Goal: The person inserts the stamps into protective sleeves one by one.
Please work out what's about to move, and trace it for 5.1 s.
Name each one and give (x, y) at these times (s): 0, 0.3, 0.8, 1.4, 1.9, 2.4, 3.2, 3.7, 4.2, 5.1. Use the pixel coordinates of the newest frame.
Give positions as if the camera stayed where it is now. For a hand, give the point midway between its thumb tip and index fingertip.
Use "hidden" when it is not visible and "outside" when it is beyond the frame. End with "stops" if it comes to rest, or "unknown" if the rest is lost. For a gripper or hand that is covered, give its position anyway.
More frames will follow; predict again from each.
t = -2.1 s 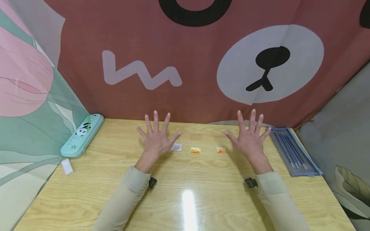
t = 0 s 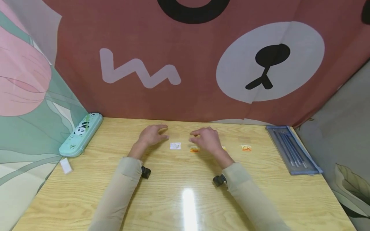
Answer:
white stamp: (175, 146) (175, 146) (175, 146) (175, 145) (175, 145) (175, 146) (191, 128) (205, 124) (213, 125) (213, 127)
clear plastic sleeve: (176, 136) (176, 136) (176, 136) (174, 135) (174, 134) (172, 131) (176, 127) (179, 125) (184, 127) (184, 129)
left hand: (170, 131) (170, 133) (171, 134) (171, 135) (170, 136) (170, 133) (174, 125) (180, 126) (186, 129) (188, 130)
right hand: (191, 137) (184, 141) (179, 145) (179, 145) (178, 146) (179, 145) (195, 127) (209, 123) (217, 123) (218, 128)

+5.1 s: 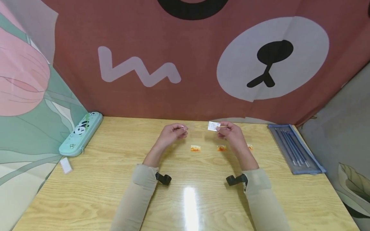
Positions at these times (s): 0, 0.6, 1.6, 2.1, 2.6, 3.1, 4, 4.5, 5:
white stamp: (214, 126) (214, 127) (214, 127) (212, 128) (208, 129) stops
clear plastic sleeve: (184, 128) (185, 128) (187, 127) (191, 128) stops
left hand: (189, 129) (185, 128) (190, 125) (193, 128) (195, 129) (196, 129) (196, 128) stops
right hand: (219, 127) (221, 127) (219, 127) (217, 128) (213, 128) (211, 128) stops

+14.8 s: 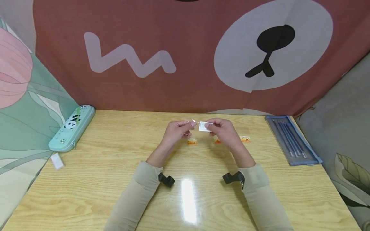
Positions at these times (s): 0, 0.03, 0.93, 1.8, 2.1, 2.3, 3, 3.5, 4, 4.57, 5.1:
white stamp: (205, 126) (205, 126) (207, 122) (206, 122) (210, 121) (209, 121) (207, 120) (207, 119) (207, 118) (203, 123) (205, 121)
right hand: (206, 124) (206, 124) (208, 120) (208, 121) (211, 119) (212, 119) (212, 120) (212, 119) (212, 119) (209, 122) (209, 121)

